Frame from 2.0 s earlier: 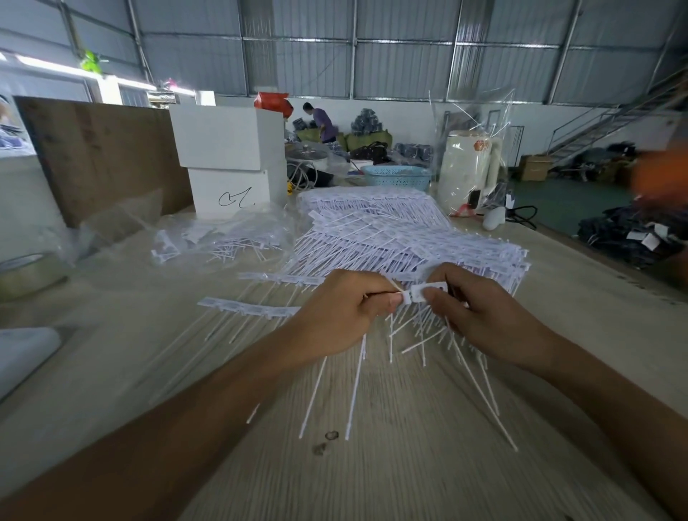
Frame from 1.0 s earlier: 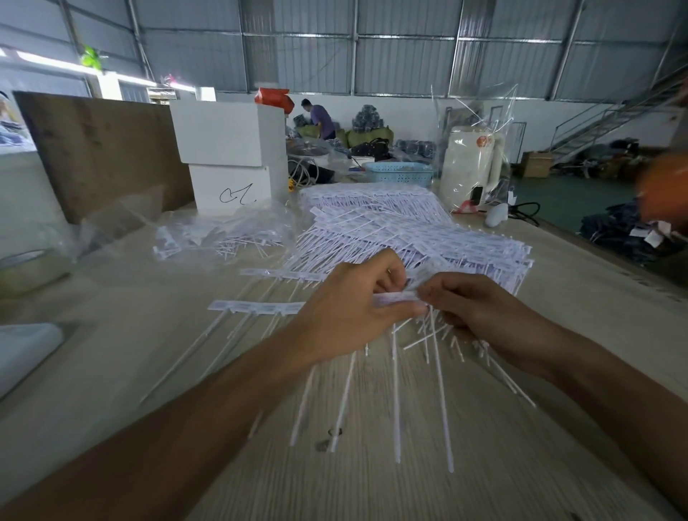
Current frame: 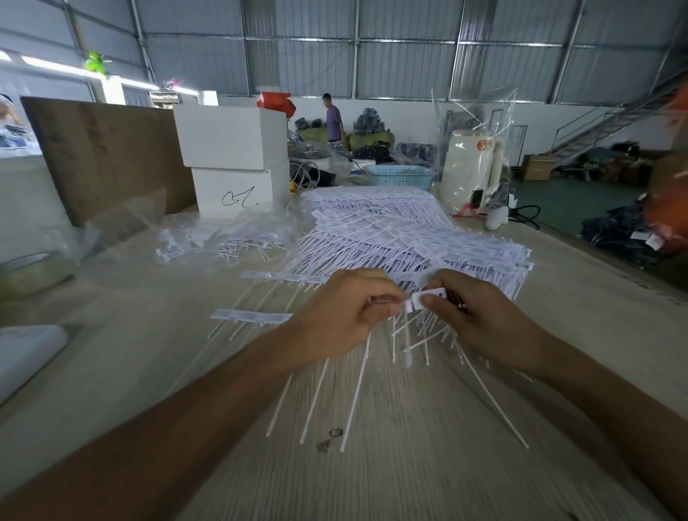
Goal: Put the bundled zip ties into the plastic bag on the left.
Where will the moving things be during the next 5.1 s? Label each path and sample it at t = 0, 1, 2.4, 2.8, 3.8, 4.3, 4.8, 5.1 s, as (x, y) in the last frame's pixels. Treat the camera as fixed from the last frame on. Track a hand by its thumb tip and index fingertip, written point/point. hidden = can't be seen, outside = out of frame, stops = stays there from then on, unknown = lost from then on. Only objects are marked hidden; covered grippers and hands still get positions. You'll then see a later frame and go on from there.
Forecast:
strip of white tag zip ties: (286, 319) (288, 322) (301, 302) (310, 304) (372, 297) (382, 299) (384, 304) (390, 298)
bundle of loose white zip ties: (462, 322) (467, 324) (465, 322) (473, 362) (450, 316) (456, 339) stops
left hand: (398, 303)/(405, 297) (405, 311)/(404, 291) (398, 310)/(404, 295) (416, 313)/(404, 272) (395, 300)/(396, 292) (413, 313)/(401, 289) (420, 319)/(395, 292) (418, 307)/(395, 288)
right hand: (422, 295)/(423, 301) (442, 290)/(423, 309) (443, 268)/(444, 299) (400, 295)/(422, 326) (423, 280)/(446, 308) (418, 286)/(418, 309) (406, 290)/(431, 314) (409, 292)/(425, 312)

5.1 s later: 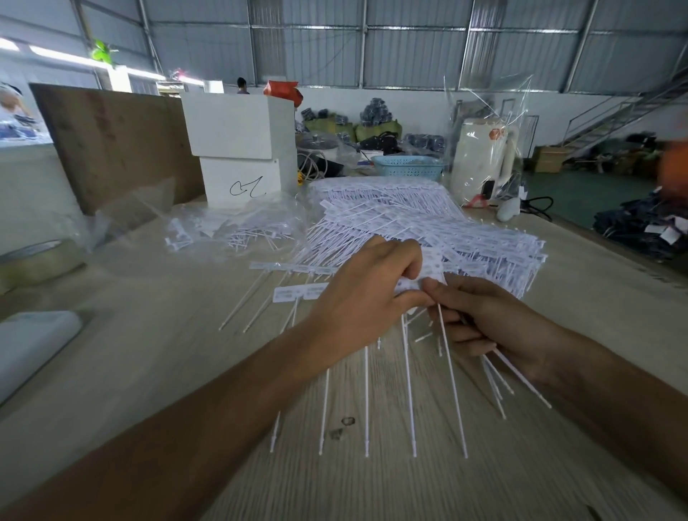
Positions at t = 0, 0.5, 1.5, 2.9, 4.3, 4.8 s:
strip of white tag zip ties: (402, 288) (401, 284) (390, 283) (413, 302) (402, 282) (408, 287)
bundle of loose white zip ties: (473, 333) (454, 291) (455, 295) (478, 265) (460, 274) (449, 261)
left hand: (431, 297)/(408, 278) (395, 284)/(401, 278) (407, 292)/(406, 271) (410, 301)/(418, 272) (408, 284)/(412, 271) (405, 280)/(403, 301)
right hand: (422, 282)/(438, 302) (431, 277)/(446, 298) (426, 274)/(437, 297) (454, 267)/(458, 284) (438, 268)/(456, 314) (437, 278)/(446, 308)

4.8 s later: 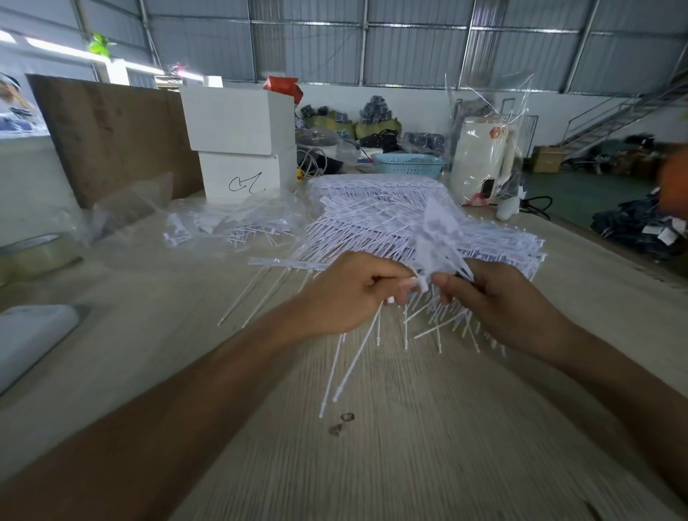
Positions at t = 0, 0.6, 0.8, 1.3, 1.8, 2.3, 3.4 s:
strip of white tag zip ties: (409, 284) (407, 274) (411, 271) (409, 286) (407, 274) (427, 269) hidden
bundle of loose white zip ties: (449, 258) (458, 271) (467, 267) (477, 264) (457, 268) (477, 262) (461, 287)
left hand: (406, 277)/(402, 298) (419, 283)/(420, 266) (407, 278)/(409, 262) (408, 281)/(409, 278) (422, 284)/(414, 265) (416, 276)/(421, 252) (401, 279)/(432, 261)
right hand: (437, 275)/(446, 305) (425, 272)/(432, 303) (439, 265)/(450, 295) (454, 256)/(466, 288) (432, 264)/(424, 303) (442, 254)/(459, 289) (442, 250)/(420, 286)

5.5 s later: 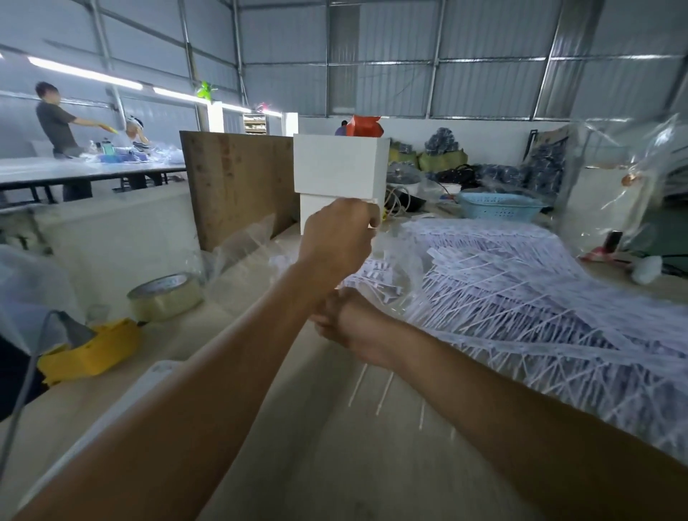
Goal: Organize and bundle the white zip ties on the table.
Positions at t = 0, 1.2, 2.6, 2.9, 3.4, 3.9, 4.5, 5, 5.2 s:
strip of white tag zip ties: (521, 350) (637, 325) (518, 383) (515, 423) (521, 438) (534, 427) (512, 418) (513, 413) (528, 425)
clear plastic bag of zip ties: (376, 271) (340, 274) stops
left hand: (367, 223)/(374, 221) (490, 314)/(492, 308) (633, 386)/(648, 362) (619, 388)/(629, 379) (657, 414)/(638, 406) (661, 421)/(620, 377) (610, 399)/(604, 387) (624, 407)/(620, 398) (652, 425)/(643, 404)
right hand: (314, 313)/(312, 316) outside/(687, 305) (676, 383)/(633, 366) (659, 384)/(648, 401) (687, 354)/(676, 360) (655, 395)/(646, 422) (668, 397)/(648, 410) (669, 373)/(667, 385) outside

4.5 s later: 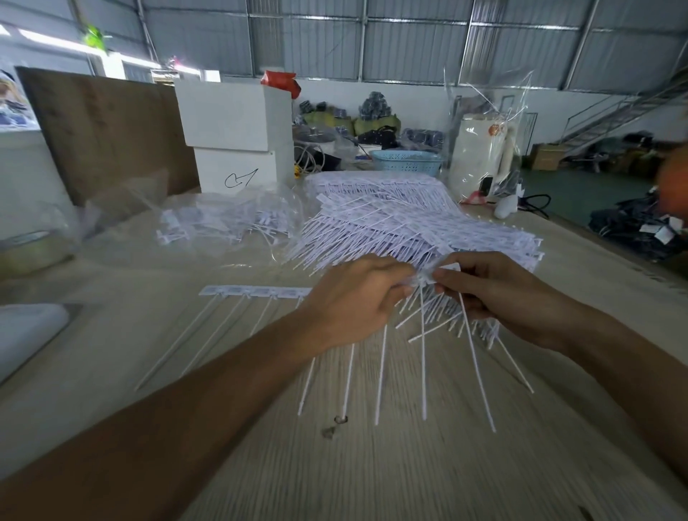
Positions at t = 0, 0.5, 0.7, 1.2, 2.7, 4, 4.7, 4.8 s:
strip of white tag zip ties: (303, 293) (306, 291) (315, 297) (305, 298) (298, 294) (303, 287) (286, 295) (288, 295)
bundle of loose white zip ties: (498, 338) (477, 301) (499, 271) (452, 263) (453, 249) (445, 256) (492, 241) (489, 243)
left hand: (406, 284)/(408, 279) (413, 287)/(417, 285) (427, 296)/(428, 285) (419, 288)/(418, 277) (406, 282)/(409, 268) (410, 290)/(414, 269) (395, 282)/(397, 267) (396, 284)/(397, 270)
right hand: (433, 272)/(429, 287) (448, 260)/(448, 270) (485, 242)/(478, 242) (447, 250)/(438, 274) (448, 253)/(441, 284) (440, 252)/(453, 285) (462, 233)/(474, 260) (457, 239)/(463, 270)

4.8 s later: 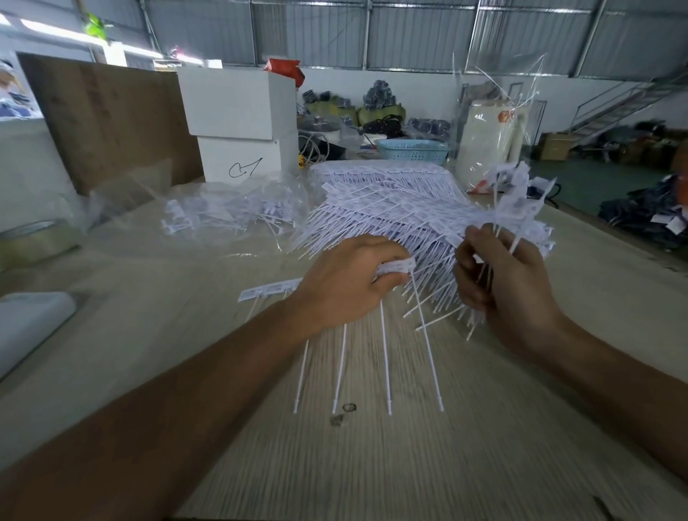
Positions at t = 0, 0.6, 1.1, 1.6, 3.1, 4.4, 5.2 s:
strip of white tag zip ties: (295, 285) (298, 286) (300, 287) (302, 286) (405, 271) (418, 252) (420, 275)
bundle of loose white zip ties: (503, 231) (499, 227) (498, 228) (499, 243) (512, 222) (495, 241) (536, 227)
left hand: (405, 273)/(406, 259) (409, 277)/(412, 261) (413, 280)/(415, 261) (414, 279)/(417, 260) (422, 272)/(425, 263) (415, 252)/(424, 239) (439, 286)/(444, 266)
right hand: (469, 227)/(475, 259) (483, 216)/(472, 249) (484, 213)/(470, 231) (471, 220)/(463, 252) (487, 210)/(482, 248) (440, 237)/(462, 273) (516, 199)/(506, 233)

